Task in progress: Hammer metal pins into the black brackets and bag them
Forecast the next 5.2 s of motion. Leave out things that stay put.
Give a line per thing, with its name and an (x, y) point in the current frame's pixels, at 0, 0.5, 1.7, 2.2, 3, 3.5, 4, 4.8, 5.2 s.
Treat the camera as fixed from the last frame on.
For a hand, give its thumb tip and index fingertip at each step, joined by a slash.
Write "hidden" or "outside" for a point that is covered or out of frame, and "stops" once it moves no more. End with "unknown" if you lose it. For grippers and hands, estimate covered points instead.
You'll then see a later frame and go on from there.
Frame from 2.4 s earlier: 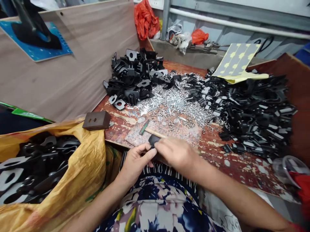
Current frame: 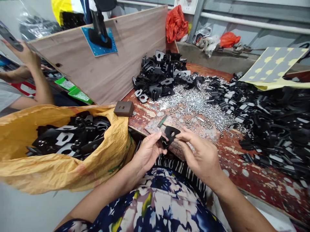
small hammer with green head and wooden handle: (178, 134) (178, 134) (182, 132) (183, 129) (189, 133) stops
black bracket with round hole: (169, 136) (168, 137) (154, 139) (151, 133) hidden hidden hidden hidden hidden
black bracket with round hole: hidden hidden hidden hidden hidden hidden (136, 73) (174, 133) (184, 143)
small black clip: hidden hidden hidden hidden hidden hidden (246, 146) (178, 131) (184, 143)
left hand: (163, 133)/(165, 137) (165, 134)/(166, 138) (154, 129)/(154, 136) (150, 129)/(153, 136) (140, 84)/(140, 83) unknown
right hand: (182, 142)/(172, 138) (170, 140)/(168, 142) (195, 144)/(191, 133) (193, 146)/(189, 132) (270, 126)/(265, 119) (203, 150)/(202, 140) (251, 164)/(240, 152) (184, 133)/(179, 130) (189, 142)/(181, 138)

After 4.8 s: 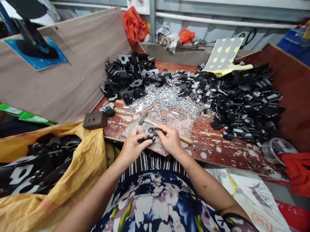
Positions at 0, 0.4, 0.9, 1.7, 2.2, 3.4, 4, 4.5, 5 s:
black bracket with round hole: (150, 132) (157, 140) (157, 138) (150, 138) (147, 131) (148, 134) (147, 130) (141, 143) (128, 137)
small black clip: (154, 130) (158, 139) (157, 142) (150, 142) (147, 134) (141, 139) hidden hidden hidden
left hand: (150, 140)/(148, 142) (158, 141)/(159, 143) (157, 147)/(156, 153) (150, 141)/(152, 146) (147, 138)/(148, 140) (140, 131)/(143, 137) (144, 131)/(146, 135) (139, 150)/(135, 144) (125, 134)/(130, 140)
right hand: (159, 130)/(154, 128) (163, 137)/(155, 136) (162, 138)/(155, 136) (157, 143)/(147, 137) (165, 110)/(165, 112) (170, 123)/(167, 125) (150, 138)/(144, 141) (150, 146)/(145, 151) (172, 137)/(170, 132)

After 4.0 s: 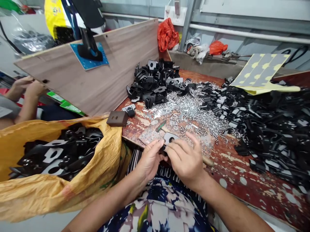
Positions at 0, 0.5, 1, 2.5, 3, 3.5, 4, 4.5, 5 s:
small hammer with green head and wooden handle: (183, 140) (183, 140) (180, 143) hidden (182, 148) stops
black bracket with round hole: (168, 141) (160, 153) (145, 142) hidden hidden hidden hidden hidden hidden
black bracket with round hole: (129, 110) (129, 110) (129, 110) (128, 110) (146, 136) (164, 146) (188, 159) (195, 154) (184, 151)
small black clip: hidden hidden hidden hidden hidden (242, 150) (206, 153) (197, 160) (187, 155)
left hand: (165, 141)/(165, 145) (158, 161)/(153, 152) (143, 138)/(147, 145) (93, 157)/(97, 160) (147, 147)/(144, 139) unknown
right hand: (171, 150)/(164, 152) (169, 160)/(164, 163) (189, 152)/(188, 146) (138, 116)/(134, 111) (152, 141)/(145, 134) (245, 154)/(241, 151) (211, 155)/(207, 152) (201, 164)/(193, 156) (239, 142)/(237, 143)

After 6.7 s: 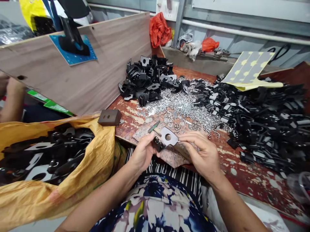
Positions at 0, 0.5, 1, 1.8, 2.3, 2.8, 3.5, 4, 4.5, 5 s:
small hammer with green head and wooden handle: (174, 143) (174, 143) (174, 143) (172, 138) (168, 143) (179, 149) stops
black bracket with round hole: (165, 138) (168, 141) (151, 157) (137, 139) hidden hidden hidden hidden hidden hidden
black bracket with round hole: (143, 99) (143, 99) (143, 99) (143, 99) (143, 99) (142, 98) (157, 150) (164, 155) (163, 157) (168, 158)
small black clip: hidden hidden hidden hidden hidden hidden hidden (233, 142) (220, 154) (214, 148)
left hand: (156, 134)/(161, 141) (164, 141)/(164, 145) (156, 162)/(150, 151) (135, 135)/(135, 144) unknown
right hand: (185, 142)/(180, 142) (168, 149)/(163, 150) (160, 154)/(158, 156) (179, 150)/(173, 135) (175, 147)/(171, 138) (148, 104)/(143, 98) (170, 153)/(163, 154) (242, 150)/(232, 144) (230, 162)/(216, 149) (220, 153)/(216, 146)

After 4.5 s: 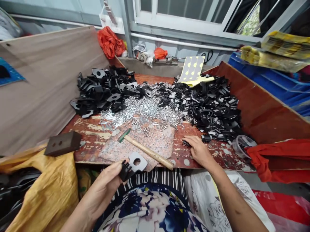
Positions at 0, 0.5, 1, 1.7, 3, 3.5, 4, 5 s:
black bracket with round hole: (134, 164) (140, 163) (145, 151) (138, 150) (133, 152) (126, 150) (121, 145) (118, 155)
small black clip: (186, 142) (181, 138) (145, 149) (134, 152) (128, 159) (117, 156) (107, 156) (107, 161)
left hand: (124, 163)/(131, 160) (135, 164)/(137, 168) (143, 154)/(145, 160) (135, 157)/(138, 159) (129, 160)/(126, 168) (119, 157)/(116, 163) (102, 147)/(109, 151) (110, 168)/(107, 162)
right hand: (194, 147)/(182, 139) (186, 142)/(183, 136) (149, 147)/(144, 148) (155, 138)/(150, 138) (148, 155)/(134, 149) (155, 124)/(155, 125) (141, 136)/(128, 140) (114, 165)/(107, 170)

